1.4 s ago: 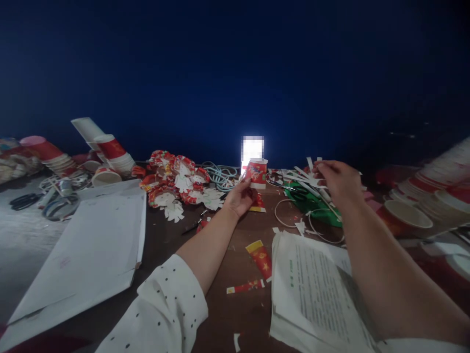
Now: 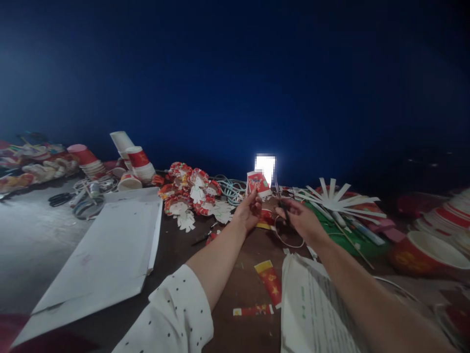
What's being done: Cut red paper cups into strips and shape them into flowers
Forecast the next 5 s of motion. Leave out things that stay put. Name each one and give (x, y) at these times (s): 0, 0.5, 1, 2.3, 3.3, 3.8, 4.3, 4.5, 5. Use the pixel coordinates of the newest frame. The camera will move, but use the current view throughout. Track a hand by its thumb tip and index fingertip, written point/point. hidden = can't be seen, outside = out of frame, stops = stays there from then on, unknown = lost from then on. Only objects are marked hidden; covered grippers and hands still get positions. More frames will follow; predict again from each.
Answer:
red patterned paper cup: (258, 184) (257, 184) (259, 185) (265, 190) (270, 191) (272, 192) (263, 188) stops
black-handled scissors: (281, 201) (271, 213) (274, 214) (277, 216) (280, 214) (282, 212) (275, 213) stops
left hand: (256, 189)/(255, 191) (255, 191)/(254, 190) (255, 191)/(255, 191) (263, 193)/(260, 193) (268, 195)/(265, 195) (269, 195)/(265, 196) (260, 192)/(258, 193) stops
right hand: (275, 209)/(277, 200) (264, 219)/(266, 214) (265, 216)/(265, 211) (269, 213)/(266, 209) (271, 209)/(269, 209) (273, 208)/(269, 210) (266, 215)/(264, 211) stops

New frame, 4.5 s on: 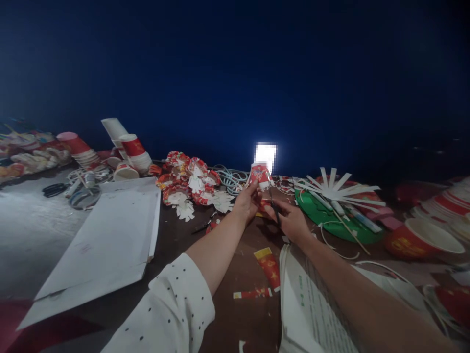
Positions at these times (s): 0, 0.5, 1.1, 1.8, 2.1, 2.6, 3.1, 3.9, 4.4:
red patterned paper cup: (261, 176) (263, 177) (263, 177) (271, 180) (276, 182) (278, 183) (275, 183) (268, 180) (265, 177)
black-handled scissors: (272, 201) (272, 203) (273, 202) (278, 201) (282, 200) (281, 201) (282, 200) (278, 201) (273, 205)
left hand: (257, 181)/(256, 181) (261, 181)/(258, 182) (260, 182)/(259, 183) (272, 184)/(267, 186) (275, 185)/(271, 186) (276, 185)/(272, 187) (276, 185)/(270, 189) (268, 182)/(263, 184) (263, 181)/(258, 182)
right hand: (264, 208)/(263, 201) (265, 207)/(263, 201) (266, 207)/(264, 202) (269, 203)/(266, 200) (270, 201)/(269, 200) (269, 200)/(268, 200) (274, 195)/(273, 204) (269, 201)/(268, 201) (263, 209)/(263, 204)

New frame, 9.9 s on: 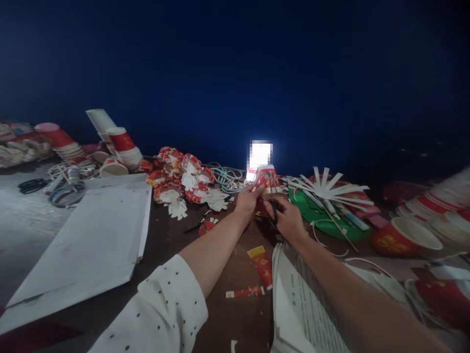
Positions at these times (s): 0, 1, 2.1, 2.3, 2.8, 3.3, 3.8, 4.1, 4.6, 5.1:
red patterned paper cup: (267, 179) (268, 181) (265, 178) (265, 178) (270, 182) (271, 183) (274, 184) (277, 182) (272, 184) (269, 185)
left hand: (268, 183)/(264, 185) (269, 184)/(265, 187) (263, 181)/(260, 184) (264, 181)/(261, 183) (268, 185)/(265, 189) (271, 186)/(267, 191) (272, 187)/(269, 191) (275, 189)/(275, 189) (267, 182)/(267, 185) (268, 184)/(264, 186)

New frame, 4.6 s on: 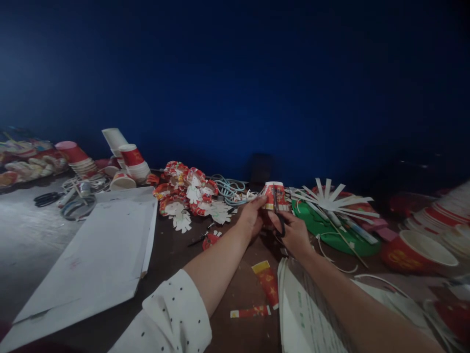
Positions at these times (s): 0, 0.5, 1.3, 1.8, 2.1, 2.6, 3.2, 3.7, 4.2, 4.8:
red patterned paper cup: (275, 196) (272, 198) (264, 193) (262, 191) (262, 191) (261, 191) (267, 195) (270, 197) (268, 196) (265, 197)
black-handled scissors: (278, 211) (280, 214) (273, 215) (270, 219) (270, 219) (270, 219) (274, 218) (276, 217) (277, 213) (282, 211)
left hand: (270, 195)/(270, 197) (271, 197)/(268, 199) (265, 194)/(263, 195) (264, 191)/(261, 195) (264, 191)/(261, 196) (263, 191)/(261, 195) (268, 196)/(263, 202) (273, 199)/(269, 203) (272, 199)/(266, 203) (267, 201)/(265, 200)
right hand: (268, 212)/(269, 219) (269, 210)/(273, 221) (263, 217)/(263, 219) (259, 222)/(261, 223) (260, 221)/(262, 223) (260, 221)/(265, 227) (265, 219)/(266, 224) (267, 216)/(268, 222) (267, 212)/(272, 223) (273, 208)/(276, 218)

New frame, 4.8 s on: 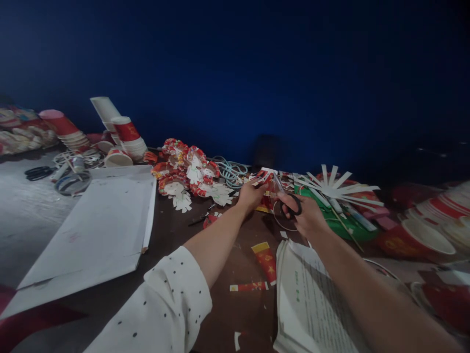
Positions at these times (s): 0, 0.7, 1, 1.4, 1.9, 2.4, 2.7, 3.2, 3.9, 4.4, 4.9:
red patterned paper cup: (268, 180) (263, 177) (266, 176) (269, 184) (277, 193) (291, 183) (289, 182) (285, 191) (276, 199) (278, 199) (273, 206)
black-handled scissors: (286, 195) (306, 187) (310, 200) (316, 215) stops
left hand: (270, 185)/(269, 184) (264, 176)/(261, 176) (261, 175)/(261, 170) (264, 179)/(268, 175) (270, 188)/(275, 184) (276, 180)/(278, 184) (279, 185)/(275, 183) (273, 182)/(269, 185) (269, 214)/(281, 194) (266, 208)/(278, 195) (268, 212)/(274, 204)
right hand: (278, 192)/(279, 202) (295, 192)/(302, 190) (306, 203)/(315, 200) (301, 199)/(301, 192) (293, 182)/(289, 189) (296, 183)/(302, 180) (287, 188)/(292, 184) (291, 186)/(293, 186) (272, 197)/(274, 195) (272, 197)/(276, 199) (294, 193)/(292, 200)

